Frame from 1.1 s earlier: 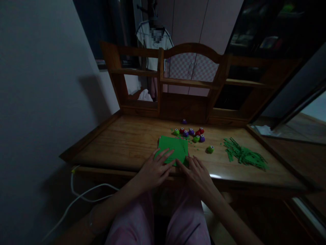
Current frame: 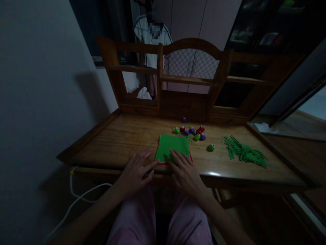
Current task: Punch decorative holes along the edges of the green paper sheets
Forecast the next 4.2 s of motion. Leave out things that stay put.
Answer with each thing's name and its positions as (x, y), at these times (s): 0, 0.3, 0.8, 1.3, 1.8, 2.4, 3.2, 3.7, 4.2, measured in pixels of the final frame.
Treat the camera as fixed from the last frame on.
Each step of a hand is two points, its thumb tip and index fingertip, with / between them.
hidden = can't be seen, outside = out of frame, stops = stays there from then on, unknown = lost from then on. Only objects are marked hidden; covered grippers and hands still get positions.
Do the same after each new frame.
left hand: (151, 171)/(160, 161) (151, 170)/(160, 161) (149, 169)/(157, 161) (179, 173)/(181, 159) (159, 171)/(166, 160) (156, 172)/(161, 160) (154, 173)/(158, 160) (150, 155)/(152, 152) (160, 153)/(163, 149)
right hand: (175, 173)/(168, 159) (190, 169)/(183, 159) (194, 170)/(186, 159) (193, 171)/(186, 159) (193, 170)/(186, 160) (178, 169)/(171, 159) (194, 169)/(186, 161) (190, 159)/(186, 150) (168, 160)/(166, 154)

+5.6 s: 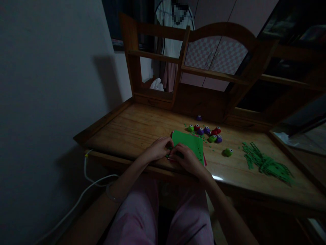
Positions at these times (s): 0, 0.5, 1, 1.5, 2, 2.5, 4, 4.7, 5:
left hand: (171, 151)/(173, 147) (172, 153)/(173, 148) (173, 154)/(173, 149) (173, 154)/(173, 148) (175, 155)/(173, 148) (174, 155)/(173, 148) (177, 162)/(186, 157) (188, 172)/(190, 159) (193, 176)/(191, 160)
right hand: (172, 156)/(172, 156) (179, 161)/(177, 153) (176, 157)/(174, 156) (183, 164)/(180, 157) (181, 159)/(179, 156) (185, 162)/(184, 161) (191, 162)/(187, 156) (197, 165)/(194, 163) (197, 162)/(193, 158)

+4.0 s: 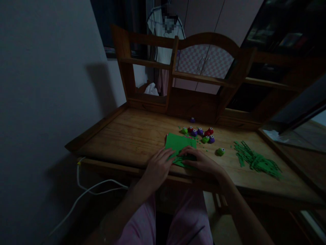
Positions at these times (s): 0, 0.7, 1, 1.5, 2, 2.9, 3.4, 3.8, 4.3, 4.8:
thin green paper strip: hidden hidden (188, 166) (189, 166) (190, 173) (213, 165) hidden hidden hidden hidden
left hand: (171, 163)/(180, 158) (183, 173)/(184, 160) (187, 177)/(185, 161) (188, 178)/(186, 161) (191, 179)/(188, 161) (189, 178)/(185, 160) (181, 169)/(182, 158) (188, 160)/(189, 158) (190, 160)/(190, 160) (187, 158)/(190, 159)
right hand: (185, 162)/(181, 157) (191, 166)/(188, 163) (190, 163)/(187, 159) (194, 166)/(192, 165) (193, 163)/(191, 162) (224, 163)/(221, 162) unknown

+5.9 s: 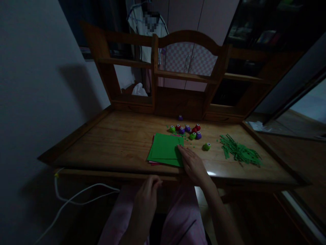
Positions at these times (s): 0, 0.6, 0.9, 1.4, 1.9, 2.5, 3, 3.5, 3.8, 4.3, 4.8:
left hand: (158, 181)/(161, 184) (159, 188)/(162, 189) (146, 179)/(150, 174) (127, 147)/(126, 142) (177, 163)/(178, 155) (174, 158)/(178, 156) (163, 153)/(164, 152) (171, 160)/(168, 158) stops
right hand: (186, 158)/(178, 146) (184, 157)/(178, 146) (184, 157)/(177, 146) (184, 157)/(177, 147) (193, 150)/(188, 142) (196, 149)/(192, 143) (185, 158)/(183, 154) (181, 159)/(181, 158) (181, 157)/(182, 158) stops

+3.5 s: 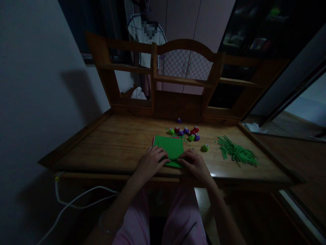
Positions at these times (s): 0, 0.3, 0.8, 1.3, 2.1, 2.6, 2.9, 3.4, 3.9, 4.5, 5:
left hand: (170, 161)/(168, 159) (170, 159)/(168, 158) (171, 159)/(169, 158) (171, 159)/(168, 159) (170, 158)/(168, 159) (170, 158)/(167, 159) (169, 159)/(166, 158) (161, 160)/(159, 155) (163, 166)/(167, 156) (169, 175)/(171, 162) (180, 181)/(173, 162)

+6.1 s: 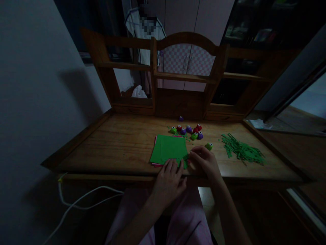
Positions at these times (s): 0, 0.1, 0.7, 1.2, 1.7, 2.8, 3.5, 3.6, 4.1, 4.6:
left hand: (185, 178)/(185, 162) (185, 179)/(185, 161) (192, 179)/(190, 162) (184, 179)/(182, 163) (178, 176)/(179, 163) (177, 176)/(180, 162) (154, 175)/(161, 164) (154, 176)/(160, 164) (159, 171)/(162, 159) (162, 172)/(167, 158)
right hand: (194, 152)/(193, 152) (191, 153)/(191, 152) (195, 152)/(195, 151) (192, 165)/(184, 159) (191, 170)/(183, 162) (193, 171)/(185, 163) (194, 171)/(184, 163) (194, 170)/(185, 162) (194, 163)/(190, 153) (188, 165)/(182, 159)

